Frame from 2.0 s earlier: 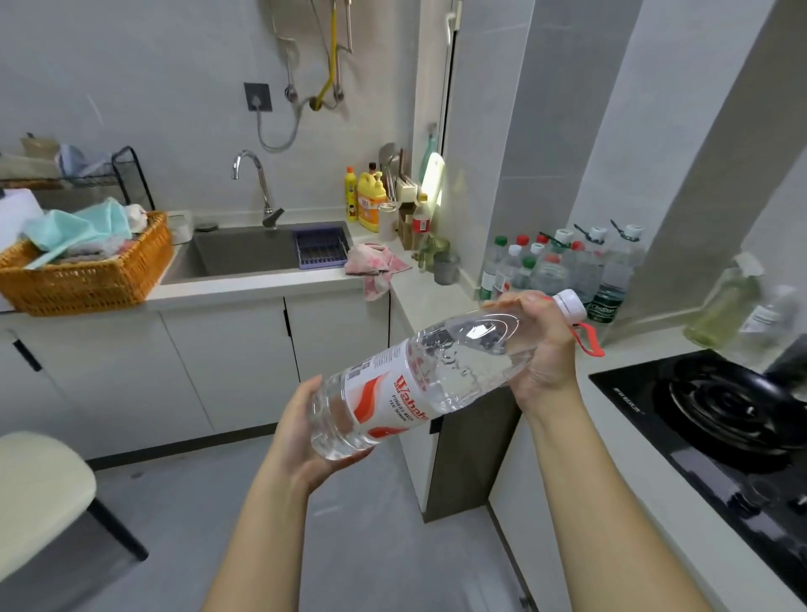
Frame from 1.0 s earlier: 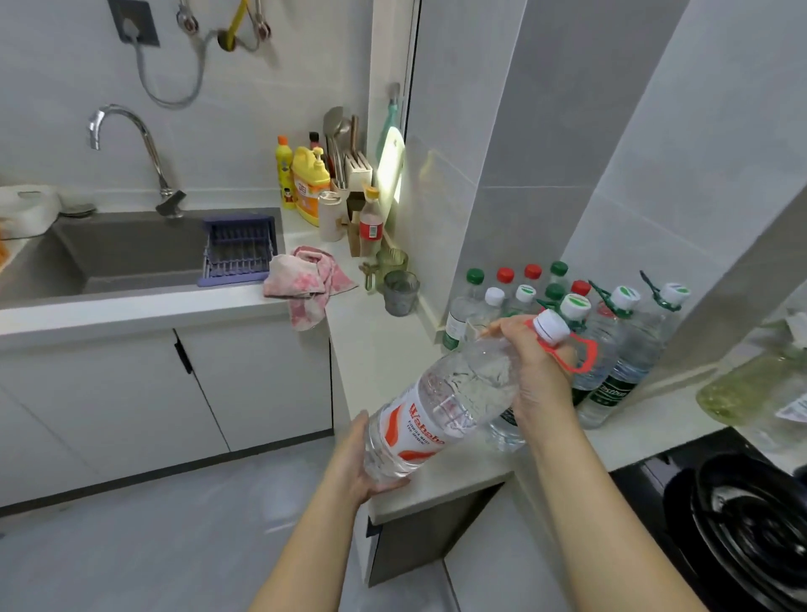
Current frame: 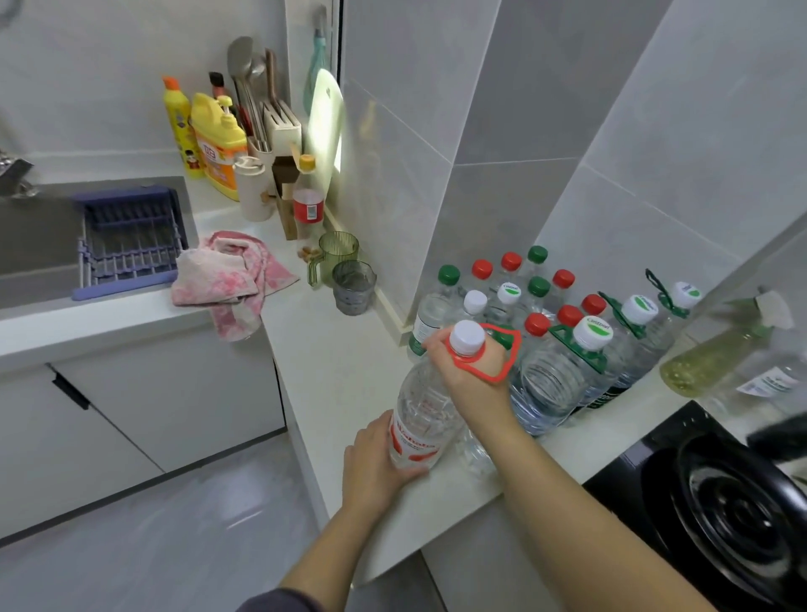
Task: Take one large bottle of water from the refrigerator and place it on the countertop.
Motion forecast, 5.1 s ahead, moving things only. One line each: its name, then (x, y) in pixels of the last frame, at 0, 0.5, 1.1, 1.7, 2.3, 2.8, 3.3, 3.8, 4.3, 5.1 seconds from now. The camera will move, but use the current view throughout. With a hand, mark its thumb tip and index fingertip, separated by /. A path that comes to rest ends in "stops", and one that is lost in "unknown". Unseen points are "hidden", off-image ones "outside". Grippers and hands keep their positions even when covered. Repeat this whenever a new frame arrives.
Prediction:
large clear water bottle with red label and red handle: (429, 404) (412, 340) (416, 319) (416, 324) (410, 321) (418, 320) stops
left hand: (435, 469)/(407, 429) (419, 401)/(395, 375) (425, 385)/(399, 349) (411, 384)/(398, 345) (408, 379)/(400, 328) (420, 379)/(394, 351) (410, 386)/(386, 355) (445, 420)/(459, 405) (457, 407)/(448, 361) (408, 385)/(399, 359)
right hand: (436, 339)/(441, 348) (415, 284)/(420, 291) (402, 307)/(427, 279) (487, 314)/(469, 297) (483, 308)/(463, 295) (484, 309)/(467, 303) (466, 322)/(482, 299) (479, 351)/(491, 333) (472, 319)/(486, 299) (486, 327)/(485, 288)

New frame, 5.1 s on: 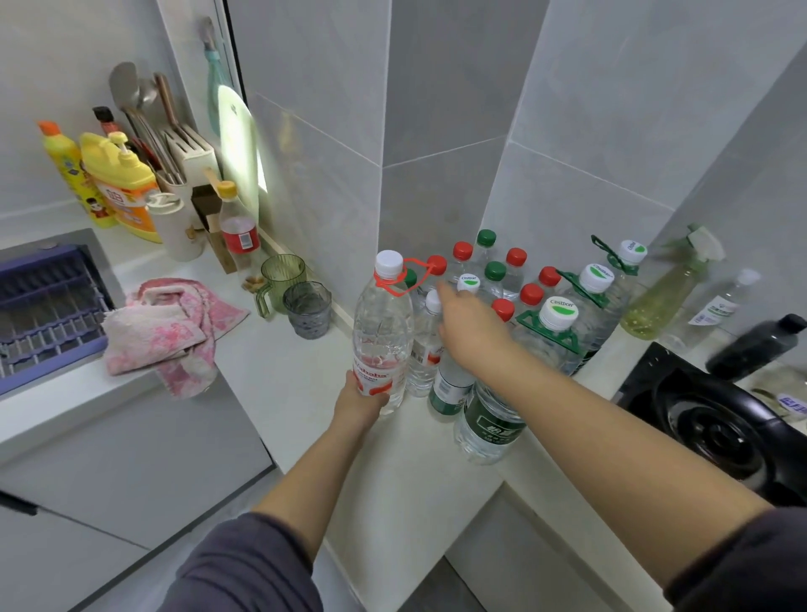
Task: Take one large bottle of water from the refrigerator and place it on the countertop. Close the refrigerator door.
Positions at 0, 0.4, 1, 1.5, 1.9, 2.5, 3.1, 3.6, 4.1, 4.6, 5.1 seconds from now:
left hand: (388, 399)/(373, 375) (392, 411)/(363, 390) (504, 448)/(448, 371) (501, 442)/(433, 364) (503, 443)/(439, 366) (502, 444)/(435, 367) (493, 471)/(415, 416) (407, 611)/(290, 582) unknown
right hand: (453, 324)/(443, 284) (457, 377)/(435, 337) (581, 396)/(604, 389) (575, 363)/(561, 361) (572, 364)/(578, 362) (572, 363)/(581, 363) (569, 403)/(560, 387) (496, 473)/(470, 440) outside unknown

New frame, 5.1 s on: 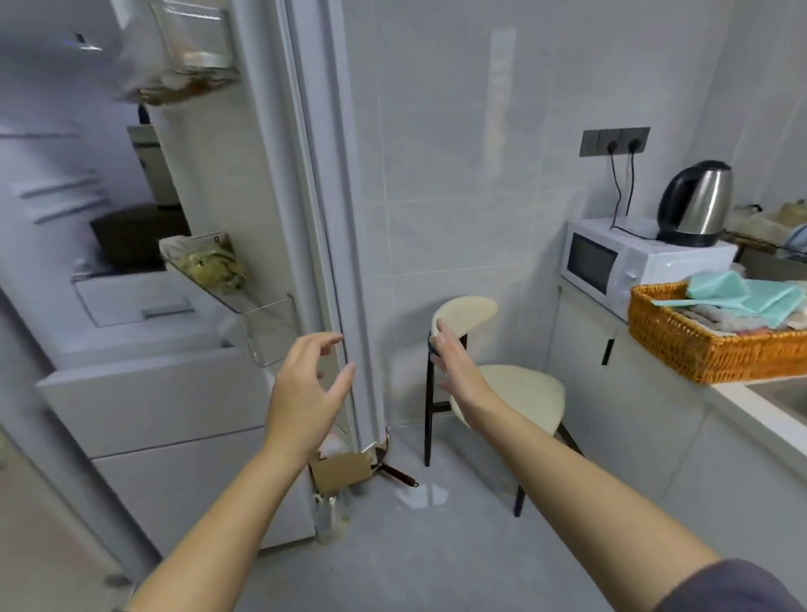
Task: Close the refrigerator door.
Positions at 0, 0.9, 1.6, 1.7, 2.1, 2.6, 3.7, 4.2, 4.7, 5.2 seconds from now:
white upper refrigerator door: (258, 215) (162, 224) outside outside outside outside outside outside (10, 163) (40, 165)
left hand: (352, 365)/(343, 336) (184, 353)/(179, 328) (54, 333)/outside (35, 338)/outside outside outside outside outside outside outside
right hand: (437, 333)/(439, 320) (279, 341)/(292, 324) (119, 363)/(137, 334) (97, 366)/(115, 338) (2, 379)/(23, 350) outside/(12, 245) outside outside outside (13, 255)/outside

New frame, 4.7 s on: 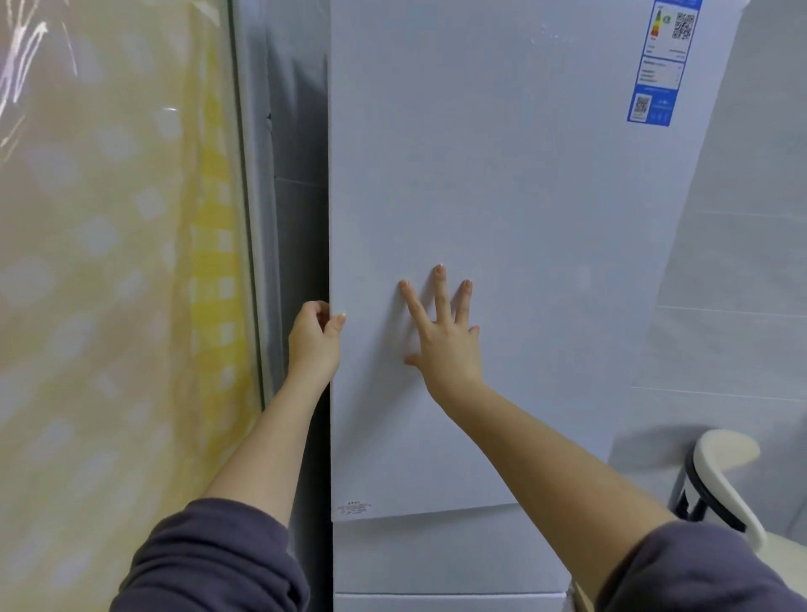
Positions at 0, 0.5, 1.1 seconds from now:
white upper refrigerator door: (504, 246) (496, 247) (486, 253)
left hand: (338, 311)/(330, 305) (340, 297)/(335, 294) (369, 317)/(331, 289)
right hand: (407, 355)/(410, 280) (402, 342)/(401, 272) (436, 376)/(437, 309)

